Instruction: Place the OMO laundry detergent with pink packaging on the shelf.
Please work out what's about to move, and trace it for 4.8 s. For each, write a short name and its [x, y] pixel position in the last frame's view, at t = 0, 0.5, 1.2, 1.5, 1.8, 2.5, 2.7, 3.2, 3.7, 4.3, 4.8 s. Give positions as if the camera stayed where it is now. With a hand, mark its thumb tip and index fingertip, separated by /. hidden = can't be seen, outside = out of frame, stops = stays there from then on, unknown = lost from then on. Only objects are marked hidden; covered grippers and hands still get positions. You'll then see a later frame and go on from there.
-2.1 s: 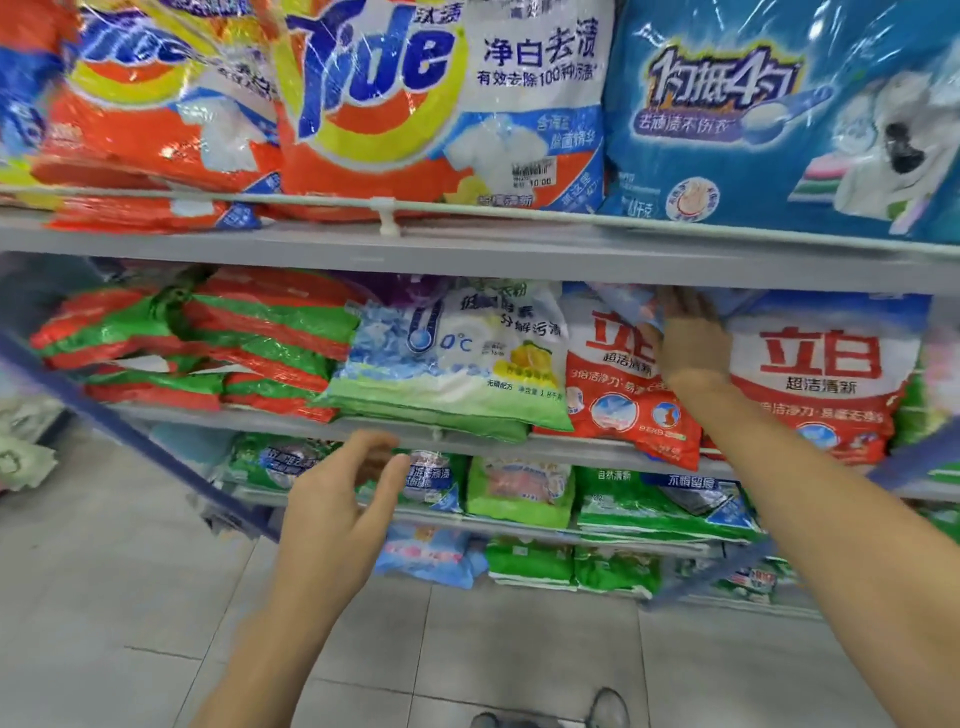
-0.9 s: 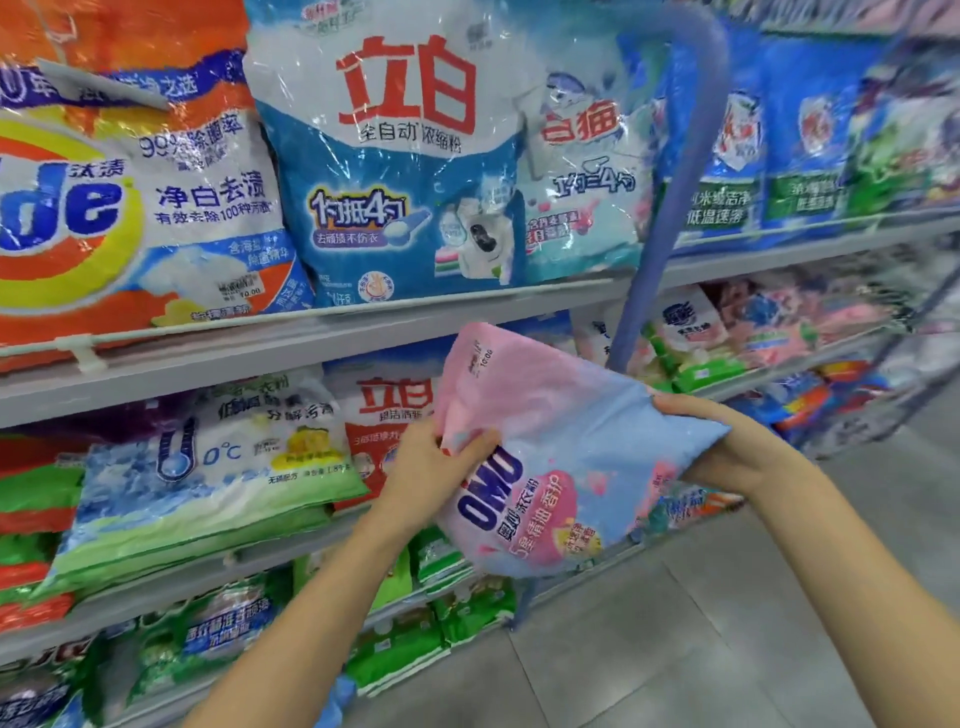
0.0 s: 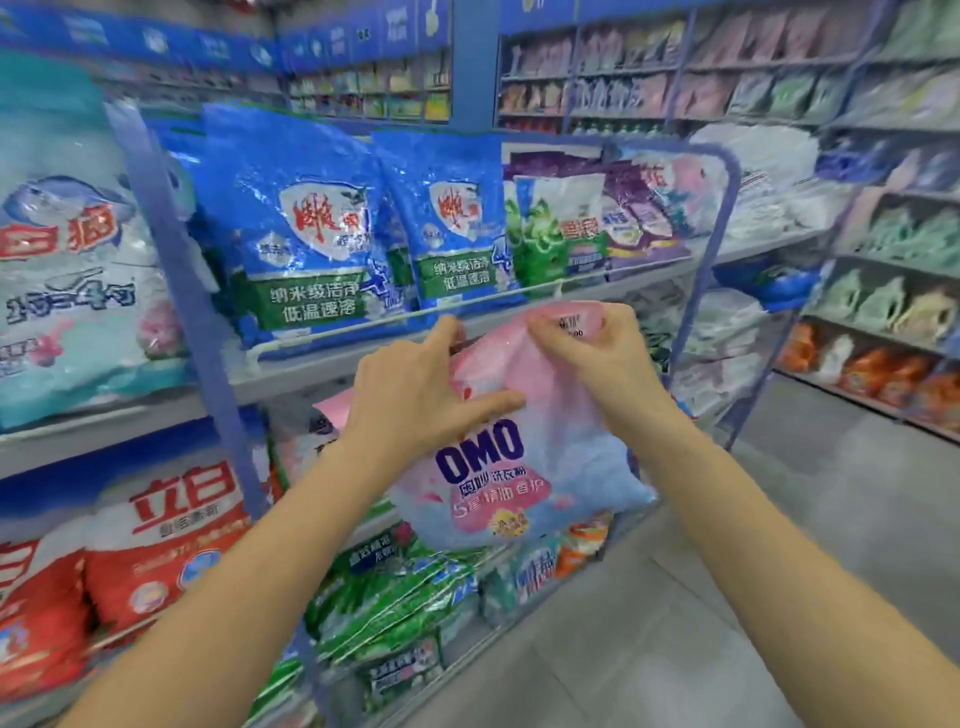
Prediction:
pink and blue OMO detergent bag: [502, 435] [619, 334] [649, 268] [699, 273] [776, 261] [819, 228] [820, 208] [767, 191] [723, 202] [740, 195] [729, 197]
left hand: [527, 393]/[462, 326] [533, 319]/[510, 344] [607, 193]/[588, 220] [668, 193]/[642, 229] [743, 188]/[729, 220] [790, 163]/[785, 186] [787, 151]/[781, 176] [764, 189]/[731, 202] [704, 194]/[704, 212] [723, 188]/[706, 184] [726, 220]/[709, 195]
right hand: [525, 320]/[520, 320] [650, 231]/[650, 253] [732, 219]/[715, 223] [775, 227]/[764, 230] [851, 219]/[835, 222] [844, 255]/[818, 260] [849, 228]/[828, 232] [793, 196]/[764, 204] [730, 196]/[724, 200] [749, 187]/[744, 181] [729, 213]/[717, 194]

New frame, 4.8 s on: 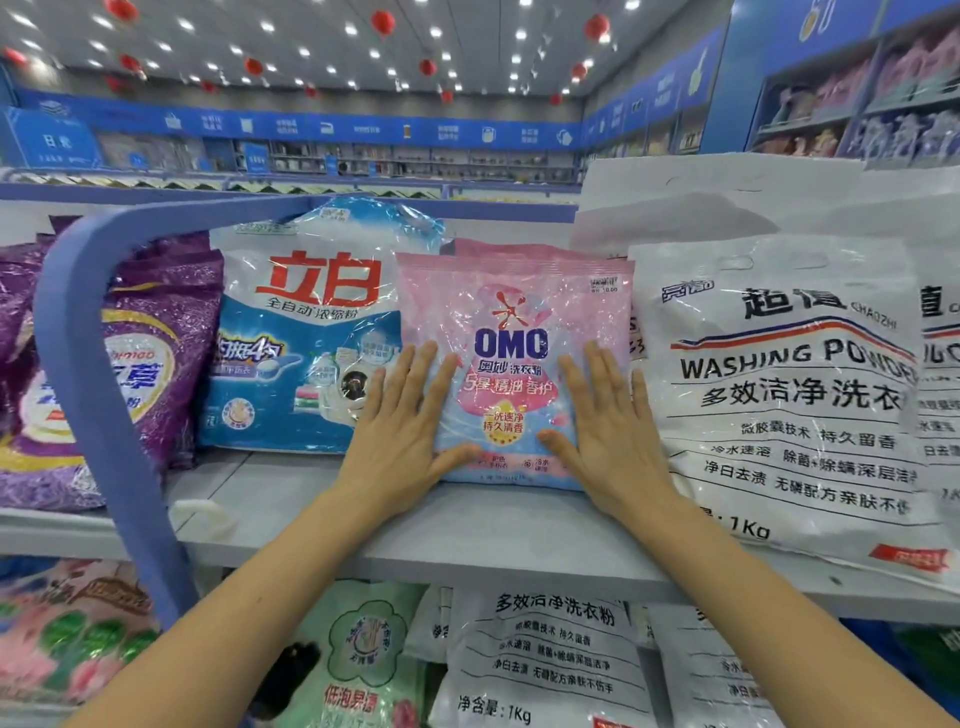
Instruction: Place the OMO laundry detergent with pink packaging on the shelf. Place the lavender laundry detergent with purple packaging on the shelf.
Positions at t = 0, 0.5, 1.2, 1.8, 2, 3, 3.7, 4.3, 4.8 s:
pink and blue OMO detergent bag: [513, 371] [521, 338] stops
left hand: [483, 438]/[453, 349] [399, 449]/[340, 347] unknown
right hand: [537, 420]/[565, 350] [547, 412]/[556, 363] outside outside outside outside outside outside outside

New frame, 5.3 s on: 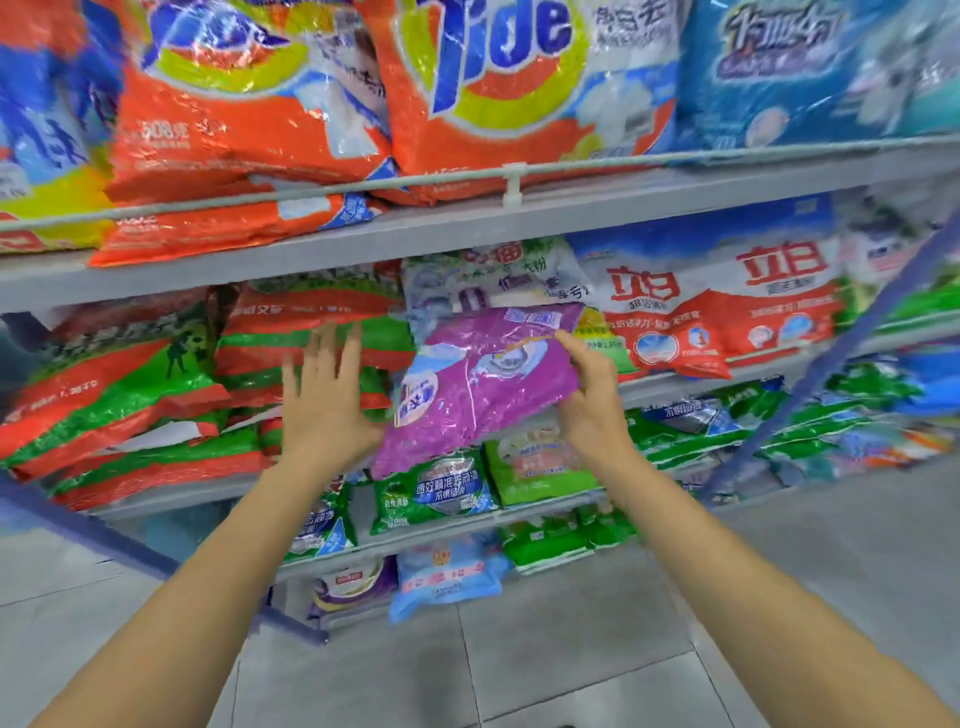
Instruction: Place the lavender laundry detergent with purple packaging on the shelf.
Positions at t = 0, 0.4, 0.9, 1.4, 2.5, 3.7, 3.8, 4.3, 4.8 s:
purple lavender detergent bag: [477, 383] [682, 335] outside outside outside outside outside outside outside
left hand: [395, 409]/[350, 321] [613, 347]/[638, 332] outside outside outside outside outside outside outside
right hand: [533, 359]/[513, 341] [829, 328]/[791, 329] outside outside outside outside outside outside outside

